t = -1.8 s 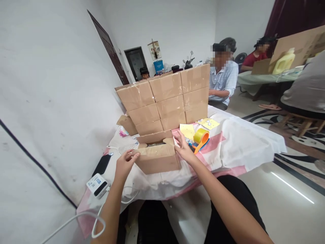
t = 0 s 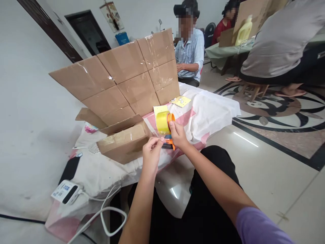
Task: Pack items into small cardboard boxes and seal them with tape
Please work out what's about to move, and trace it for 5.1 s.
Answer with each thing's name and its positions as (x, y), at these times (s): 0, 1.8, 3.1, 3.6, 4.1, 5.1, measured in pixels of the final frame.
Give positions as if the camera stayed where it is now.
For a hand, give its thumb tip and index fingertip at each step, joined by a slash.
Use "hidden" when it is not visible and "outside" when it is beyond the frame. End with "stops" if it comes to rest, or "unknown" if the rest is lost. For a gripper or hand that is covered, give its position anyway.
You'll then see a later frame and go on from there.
small cardboard box: (124, 141) (124, 141) (124, 141) (124, 141) (124, 141) (133, 140)
tape dispenser with yellow roll: (165, 129) (158, 166) hidden (176, 136) (169, 126) (161, 114)
strip of clear tape: hidden hidden (162, 183) (144, 185) (126, 157) (139, 127)
right hand: (170, 122)/(172, 131) (156, 136)/(155, 150) unknown

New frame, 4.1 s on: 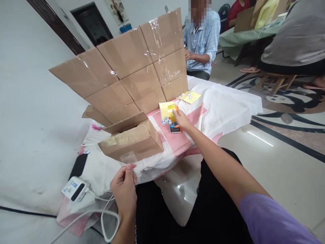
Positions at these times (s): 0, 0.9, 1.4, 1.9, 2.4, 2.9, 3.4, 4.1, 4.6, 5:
tape dispenser with yellow roll: (178, 128) (168, 113) (168, 113) (168, 113) (168, 113) (168, 113) (168, 113) (168, 113) (168, 113) (173, 117)
strip of clear tape: (129, 160) (144, 131) (138, 119) (140, 132) (133, 115) (140, 131) (138, 129) (141, 136) (141, 132) (139, 129)
left hand: (130, 163)/(136, 166) (125, 133)/(115, 119) (143, 146)/(134, 132) (145, 145)/(130, 129) (145, 146)/(129, 129) (144, 147)/(135, 132) (143, 147)/(138, 134) (143, 147)/(135, 132) (141, 146)/(142, 136) (147, 143)/(143, 133)

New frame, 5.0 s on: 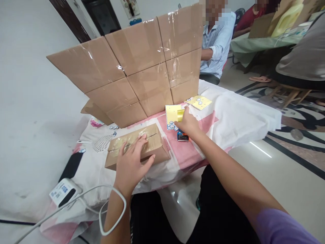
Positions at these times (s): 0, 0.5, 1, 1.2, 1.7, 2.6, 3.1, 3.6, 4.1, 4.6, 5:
tape dispenser with yellow roll: (182, 125) (198, 116) (201, 116) stops
small white and blue sticker: hidden hidden hidden hidden hidden hidden (176, 122) (166, 123) (169, 126) (184, 120) (186, 110)
left hand: (152, 154)/(149, 142) (152, 154)/(149, 142) (152, 154)/(149, 142) (152, 154)/(149, 142) (152, 154)/(149, 143) (151, 154)/(148, 141) (152, 154)/(149, 143) (166, 134)/(163, 129) (168, 130)/(168, 127) (181, 130)/(182, 131) (176, 115)/(178, 117)
right hand: (177, 123)/(185, 109) (189, 109)/(196, 99) (178, 129)/(175, 126) (179, 125)/(176, 124) (180, 124)/(176, 122) (179, 128)/(174, 127) (174, 123)/(172, 122) (167, 122)/(168, 124) (170, 124)/(167, 121) (187, 111)/(184, 111) (185, 110)/(184, 110)

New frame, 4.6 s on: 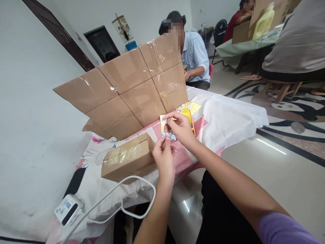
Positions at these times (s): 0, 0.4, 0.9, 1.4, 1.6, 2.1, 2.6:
small cardboard box: (129, 159) (129, 159) (129, 159) (135, 154) stops
small white and blue sticker: (167, 127) (169, 118) (159, 129) (155, 147) stops
left hand: (166, 136)/(168, 137) (166, 123)/(168, 124) (153, 157)/(148, 152) (132, 148)/(133, 144) (132, 149)/(133, 144) stops
right hand: (166, 120)/(164, 120) (168, 119)/(168, 118) (159, 127)/(159, 127) (156, 148)/(157, 145) (156, 148)/(156, 145) (155, 147)/(157, 144) (156, 148)/(156, 148)

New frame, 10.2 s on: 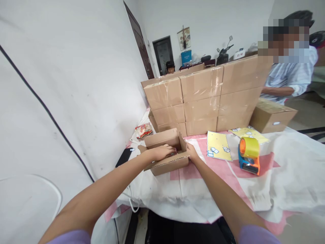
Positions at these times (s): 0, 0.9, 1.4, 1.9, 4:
small cardboard box: (167, 155) (166, 156) (167, 156) (167, 157) (170, 172)
white and pink soft packet: (170, 153) (171, 153) (175, 151) (174, 153) (170, 167)
left hand: (173, 154)/(179, 154) (169, 158)/(177, 151) (172, 155)/(179, 151) (171, 157)/(178, 153) (141, 175)/(148, 159)

